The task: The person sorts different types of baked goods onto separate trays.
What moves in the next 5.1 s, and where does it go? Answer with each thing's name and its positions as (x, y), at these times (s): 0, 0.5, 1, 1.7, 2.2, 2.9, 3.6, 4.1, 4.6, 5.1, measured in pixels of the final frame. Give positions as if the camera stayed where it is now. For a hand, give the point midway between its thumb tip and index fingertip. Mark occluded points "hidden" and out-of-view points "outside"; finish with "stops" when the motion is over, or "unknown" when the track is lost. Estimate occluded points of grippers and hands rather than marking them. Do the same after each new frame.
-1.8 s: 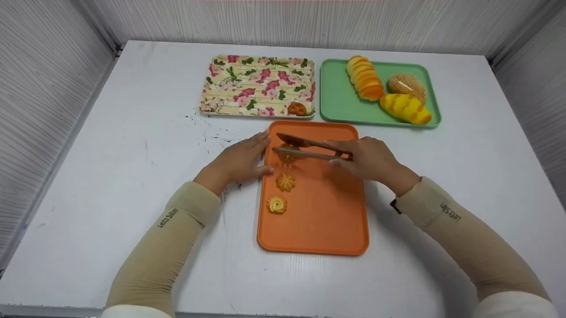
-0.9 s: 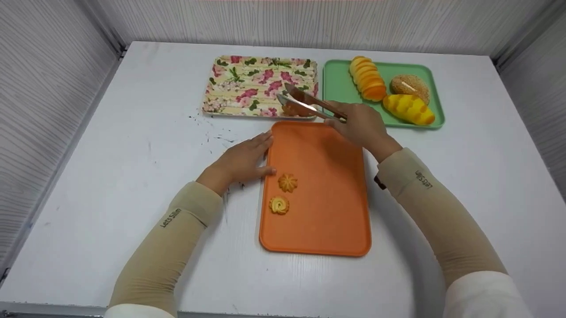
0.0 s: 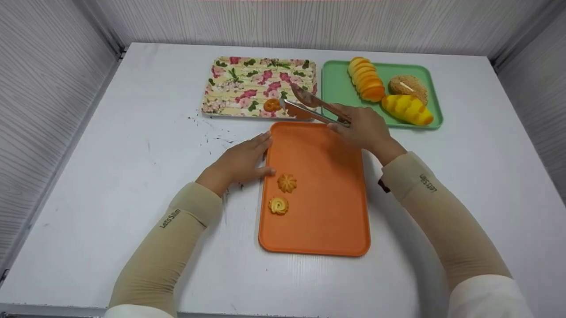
metal serving tongs: (316, 108) (321, 123) (322, 145) (318, 171) (314, 176) (317, 173) (322, 148) (322, 121) (323, 102) (320, 94)
golden flower-shaped cookie: (287, 183) (287, 183) (287, 183) (287, 183) (286, 182) (289, 176) (292, 149) (293, 118) (300, 95) (304, 88)
right hand: (324, 111) (329, 125) (330, 147) (326, 167) (325, 172) (327, 169) (331, 147) (330, 122) (329, 104) (327, 99)

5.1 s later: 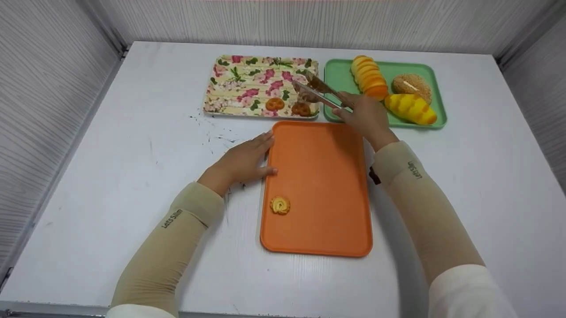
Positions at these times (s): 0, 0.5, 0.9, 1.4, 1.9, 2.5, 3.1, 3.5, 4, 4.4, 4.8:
metal serving tongs: (323, 94) (322, 96) (323, 96) (327, 88) (325, 117) (314, 162) (309, 191) (308, 195) (309, 190) (314, 171) (317, 143)
yellow swirl cookie: (279, 206) (279, 206) (279, 206) (279, 206) (279, 206) (279, 206) (279, 206) (279, 206) (280, 199) (283, 178) (287, 146)
right hand: (330, 98) (329, 98) (328, 97) (333, 93) (332, 120) (323, 160) (320, 184) (318, 187) (320, 183) (326, 166) (328, 141)

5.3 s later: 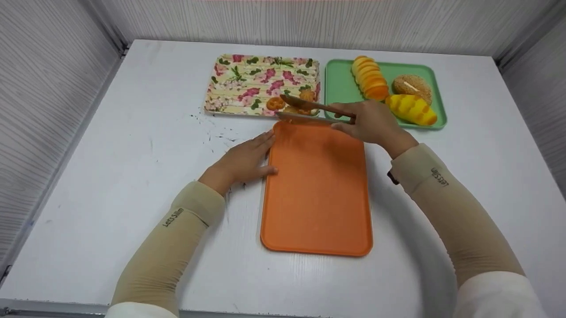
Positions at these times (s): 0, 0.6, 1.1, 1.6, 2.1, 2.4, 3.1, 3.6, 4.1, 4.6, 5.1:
metal serving tongs: (317, 112) (313, 94) (309, 94) (305, 95) (313, 83) (330, 79) (374, 76) (412, 75) (444, 82) (465, 98) (469, 107)
yellow swirl cookie: (291, 110) (294, 88) (292, 91) (291, 97) stops
right hand: (325, 113) (318, 96) (315, 96) (310, 97) (320, 87) (333, 85) (379, 83) (416, 82) (441, 90) (458, 106) (462, 117)

